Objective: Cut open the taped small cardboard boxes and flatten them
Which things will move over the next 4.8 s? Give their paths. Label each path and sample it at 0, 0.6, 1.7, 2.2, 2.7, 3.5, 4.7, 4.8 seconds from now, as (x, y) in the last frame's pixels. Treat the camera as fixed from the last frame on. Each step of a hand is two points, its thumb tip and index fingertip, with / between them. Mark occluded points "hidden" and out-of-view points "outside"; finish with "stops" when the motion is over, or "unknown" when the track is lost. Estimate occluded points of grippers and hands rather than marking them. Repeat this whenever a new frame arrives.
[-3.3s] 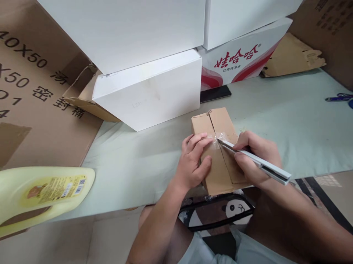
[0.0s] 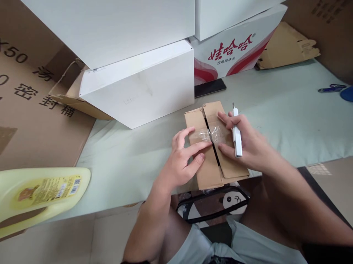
small brown cardboard box: (215, 145) (207, 147) (208, 147) (210, 148) (213, 147) (184, 127) (198, 141) (198, 141)
white utility knife: (237, 132) (252, 149) (248, 158) (247, 157) (283, 154) (221, 123) stops
left hand: (201, 153)/(210, 145) (204, 159)/(213, 147) (204, 158)/(213, 147) (203, 158)/(213, 146) (199, 158)/(209, 146) (156, 142)/(144, 136) (170, 137)/(155, 124) (169, 137)/(155, 125)
right hand: (219, 144)/(227, 132) (226, 139)/(222, 138) (226, 145)/(230, 156) (226, 146)/(229, 156) (255, 143)/(255, 157) (218, 129)/(211, 131) (248, 120)/(236, 121) (249, 120)/(235, 121)

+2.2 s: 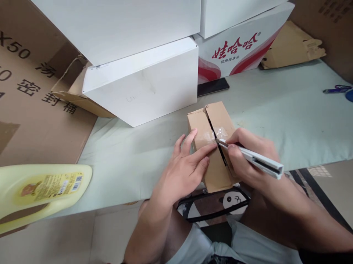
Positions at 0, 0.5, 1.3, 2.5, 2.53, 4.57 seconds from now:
small brown cardboard box: (216, 146) (217, 146) (187, 126) (201, 140) (201, 140) (184, 105)
white utility knife: (252, 157) (289, 154) (222, 127) stops
left hand: (206, 157)/(216, 145) (202, 157)/(212, 145) (158, 140)/(147, 134) (173, 136)/(158, 122) (171, 135)/(158, 123) (131, 139)/(154, 123)
right hand: (230, 146)/(233, 156) (261, 143)/(260, 157) (221, 128)/(213, 130) (253, 120)/(240, 121) (253, 120)/(239, 121) (249, 132)/(246, 121)

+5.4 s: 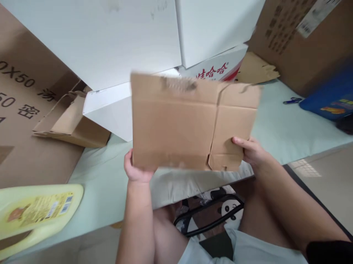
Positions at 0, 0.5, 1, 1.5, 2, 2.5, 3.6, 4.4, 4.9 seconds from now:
small brown cardboard box: (190, 122) (317, 64) (257, 69) stops
small brown cardboard box: (72, 126) (72, 126) (72, 126) (72, 126) (75, 130) (139, 181) (173, 154) (197, 158) (186, 154)
left hand: (131, 149)/(143, 146) (158, 148)/(148, 159) (160, 146)/(151, 157) (99, 162)/(101, 179) (70, 171)/(79, 190) (21, 257)/(43, 241) (140, 141)/(147, 134) (176, 150)/(173, 153) (170, 148)/(173, 141)
right hand: (233, 137)/(225, 132) (290, 98)/(301, 97) unknown

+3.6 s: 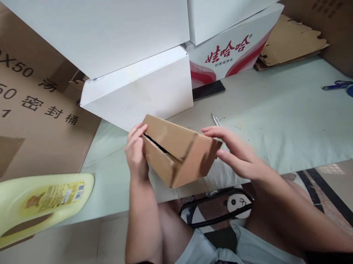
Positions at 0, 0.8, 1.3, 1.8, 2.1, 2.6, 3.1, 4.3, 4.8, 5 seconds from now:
white utility knife: (217, 122) (217, 122) (217, 122) (218, 125) (217, 123) (221, 129) (221, 122) hidden (241, 129) (262, 144)
small brown cardboard box: (178, 151) (204, 155) (193, 151) (192, 152) (192, 152) (192, 152) (192, 151) (194, 153) (197, 153) (215, 158)
left hand: (140, 136)/(149, 128) (181, 146)/(178, 148) (174, 146)/(178, 137) (172, 146)/(175, 138) (172, 147)/(175, 139) (171, 147)/(175, 139) (172, 147)/(175, 139) (172, 148)/(176, 140) (176, 149)/(180, 140) (193, 152)/(197, 143)
right hand: (212, 156)/(200, 139) (219, 153)/(208, 144) (214, 135)/(212, 133) (214, 137)/(217, 133) (215, 136)/(216, 133) (219, 132)/(224, 129) (217, 130)/(221, 132) unknown

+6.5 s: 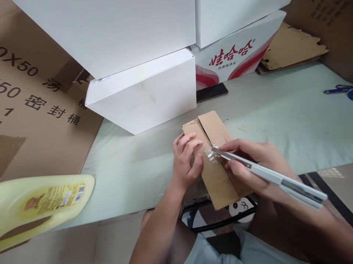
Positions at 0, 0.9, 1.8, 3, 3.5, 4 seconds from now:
white utility knife: (269, 175) (248, 178) (255, 182) (261, 138) hidden hidden
right hand: (228, 160)/(219, 156) (224, 157)/(223, 157) (228, 159)/(227, 161) (237, 124)/(239, 125) (225, 141)/(217, 136) (231, 134)/(222, 127)

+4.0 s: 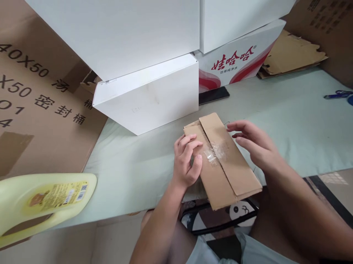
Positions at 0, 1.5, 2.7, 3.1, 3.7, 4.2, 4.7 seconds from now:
right hand: (233, 136)/(224, 129) (231, 160)/(223, 153) (230, 159)/(221, 153) (231, 159)/(221, 153) (228, 157)/(223, 155) stops

